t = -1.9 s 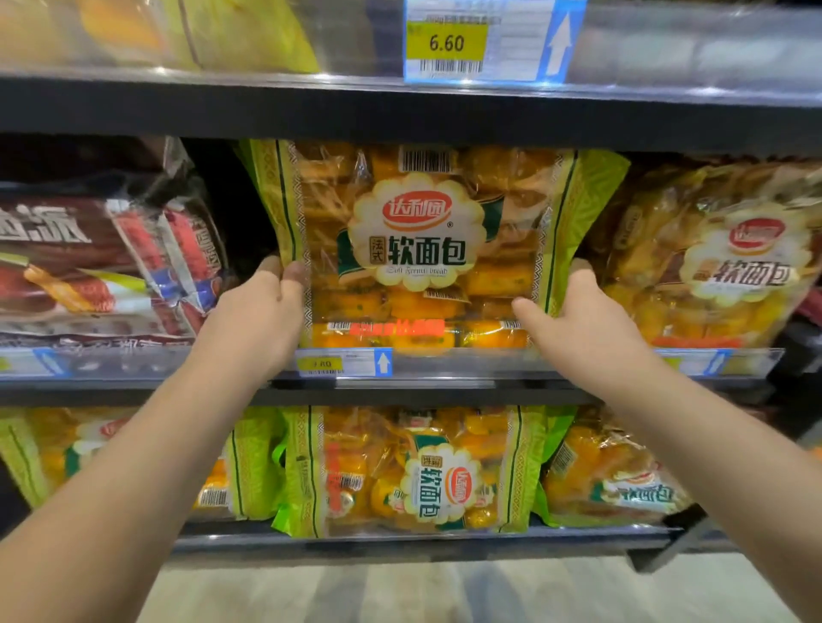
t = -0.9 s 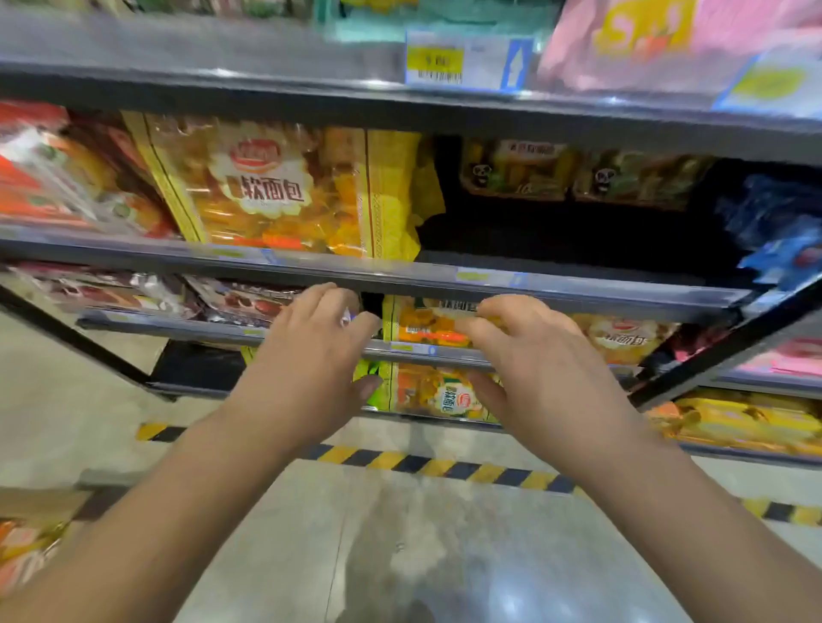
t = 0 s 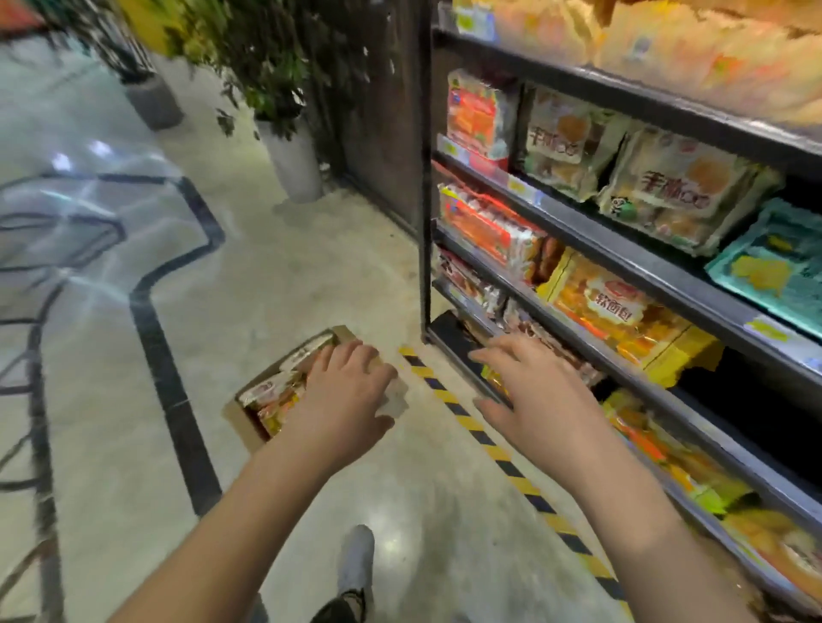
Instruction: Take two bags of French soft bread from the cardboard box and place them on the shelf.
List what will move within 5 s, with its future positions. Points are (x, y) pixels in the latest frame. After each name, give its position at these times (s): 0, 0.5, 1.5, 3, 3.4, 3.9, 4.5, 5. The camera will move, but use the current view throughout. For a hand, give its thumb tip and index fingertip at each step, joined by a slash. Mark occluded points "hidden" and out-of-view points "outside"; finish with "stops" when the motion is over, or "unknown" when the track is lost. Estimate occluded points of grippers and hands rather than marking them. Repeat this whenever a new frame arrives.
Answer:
orange French soft bread bag: (280, 414) (280, 414) (280, 414) (289, 406) (279, 402) (268, 405) (249, 377) (190, 270)
orange French soft bread bag: (335, 376) (335, 376) (335, 376) (332, 375) (339, 380) (337, 390) (320, 347) (301, 248)
left hand: (402, 408)/(400, 361) (213, 387)/(210, 353) (222, 335)/(212, 326) (289, 399)/(281, 417) (279, 393)/(268, 407) (266, 401)/(260, 406) (237, 374)/(236, 385) (167, 264)/(179, 286)
right hand: (474, 393)/(468, 344) (266, 352)/(260, 324) (273, 299)/(269, 294) (335, 371)/(338, 364) (330, 375)/(346, 361) (326, 381)/(347, 376) (309, 332)/(319, 334) (287, 212)/(307, 235)

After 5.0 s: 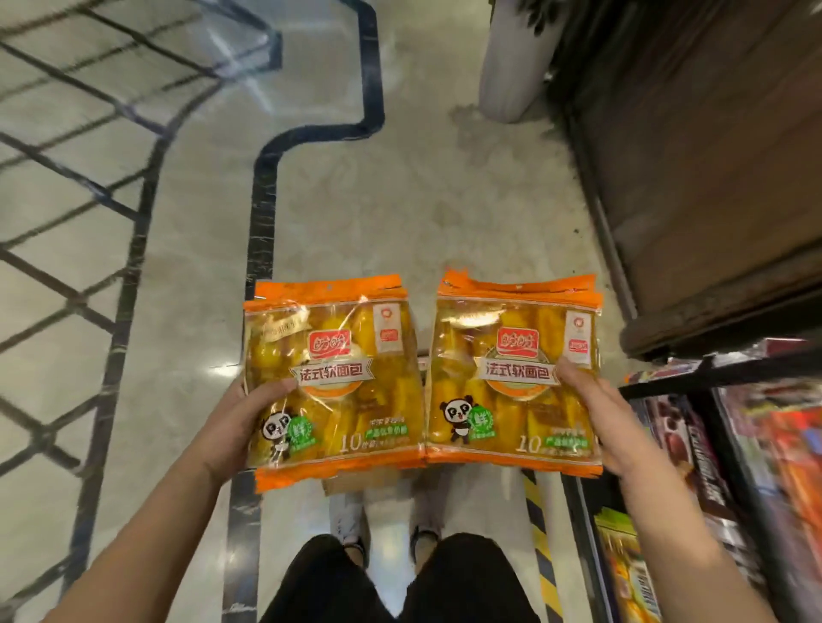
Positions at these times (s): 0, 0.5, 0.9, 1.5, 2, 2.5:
orange French soft bread bag: (334, 382) (433, 365) (536, 531) outside outside outside
orange French soft bread bag: (516, 375) (727, 483) outside hidden hidden hidden
left hand: (302, 401)/(307, 366) (394, 386)/(406, 327) (511, 493)/(518, 462) unknown
right hand: (552, 367)/(538, 357) outside/(770, 464) outside unknown

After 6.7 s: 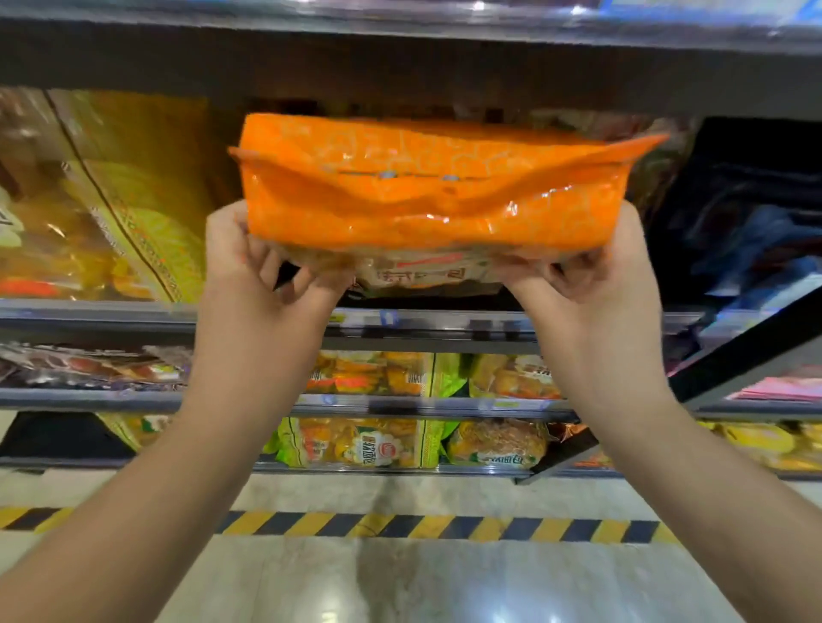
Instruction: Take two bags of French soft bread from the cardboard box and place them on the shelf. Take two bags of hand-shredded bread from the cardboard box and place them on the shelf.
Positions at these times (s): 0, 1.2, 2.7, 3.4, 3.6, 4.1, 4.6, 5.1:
orange French soft bread bag: (430, 206) (404, 172) (362, 204) (362, 204) (362, 204) hidden hidden hidden
left hand: (351, 266)/(309, 217) (335, 209)/(332, 183) unknown
right hand: (498, 262)/(540, 204) (463, 234)/(486, 179) unknown

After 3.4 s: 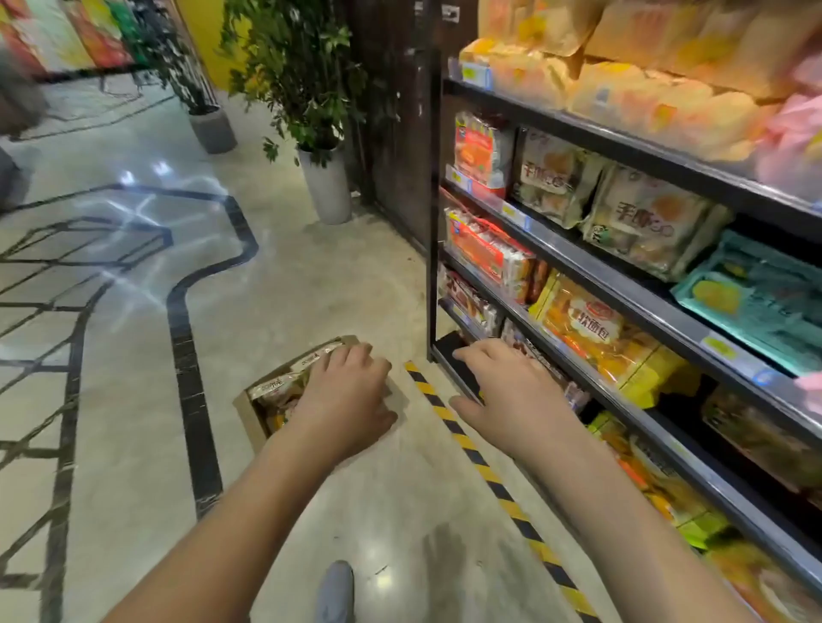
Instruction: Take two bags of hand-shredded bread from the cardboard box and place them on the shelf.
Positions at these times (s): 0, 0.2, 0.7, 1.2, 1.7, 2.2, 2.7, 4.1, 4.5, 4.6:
cream hand-shredded bread bag: (274, 387) (274, 387) (274, 387) (274, 387) (274, 387) (274, 387) (274, 387) (241, 340) (196, 253) (187, 230)
cream hand-shredded bread bag: (316, 357) (316, 357) (316, 357) (316, 357) (316, 357) (316, 357) (316, 357) (295, 309) (279, 217) (276, 189)
left hand: (401, 404)/(389, 361) (314, 397)/(303, 353) (202, 358)/(195, 333) (210, 326)/(203, 315) (244, 321)/(237, 312) (269, 379)/(260, 367) (269, 392)/(262, 383) (226, 343)/(217, 343) (168, 240)/(171, 258) (154, 213)/(157, 227)
right hand: (450, 391)/(451, 345) (360, 371)/(362, 333) (246, 328)/(248, 305) (256, 298)/(257, 287) (281, 299)/(280, 294) (307, 346)/(307, 340) (318, 356)/(316, 348) (305, 301)/(307, 302) (300, 196)/(299, 196) (298, 164)/(299, 166)

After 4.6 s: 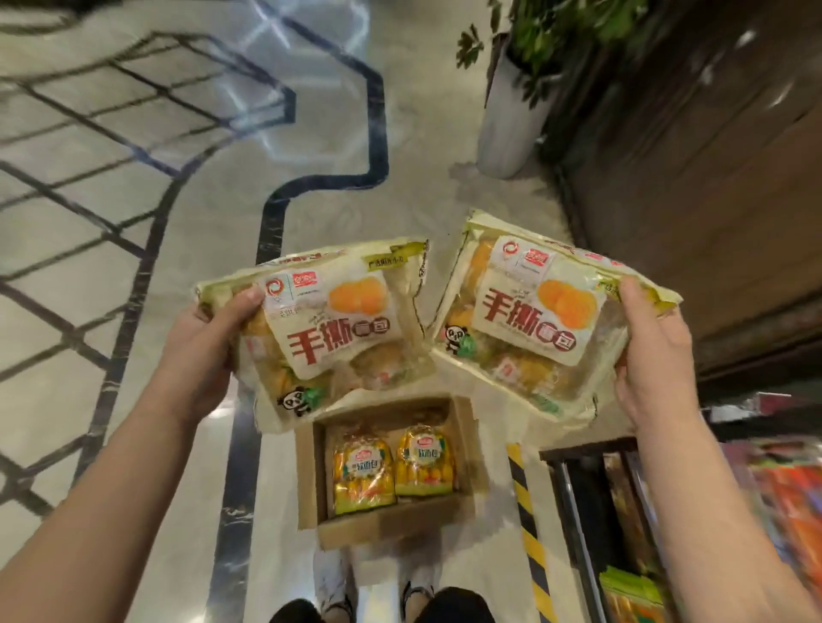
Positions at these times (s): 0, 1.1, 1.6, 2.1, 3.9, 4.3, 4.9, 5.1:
cream hand-shredded bread bag: (324, 330) outside hidden hidden hidden hidden hidden hidden

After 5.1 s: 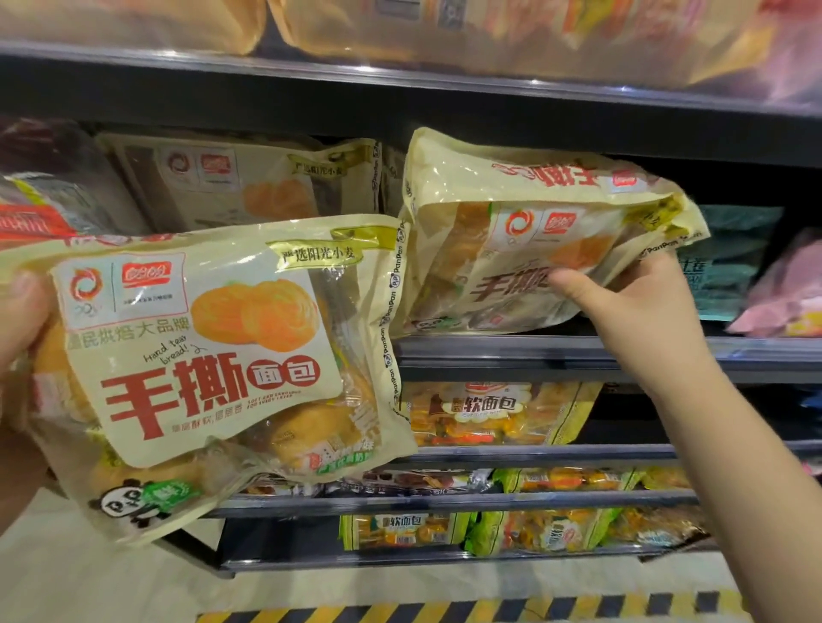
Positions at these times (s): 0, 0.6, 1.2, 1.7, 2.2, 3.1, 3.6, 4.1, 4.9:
cream hand-shredded bread bag: hidden hidden hidden hidden hidden hidden hidden (308, 353) (233, 212)

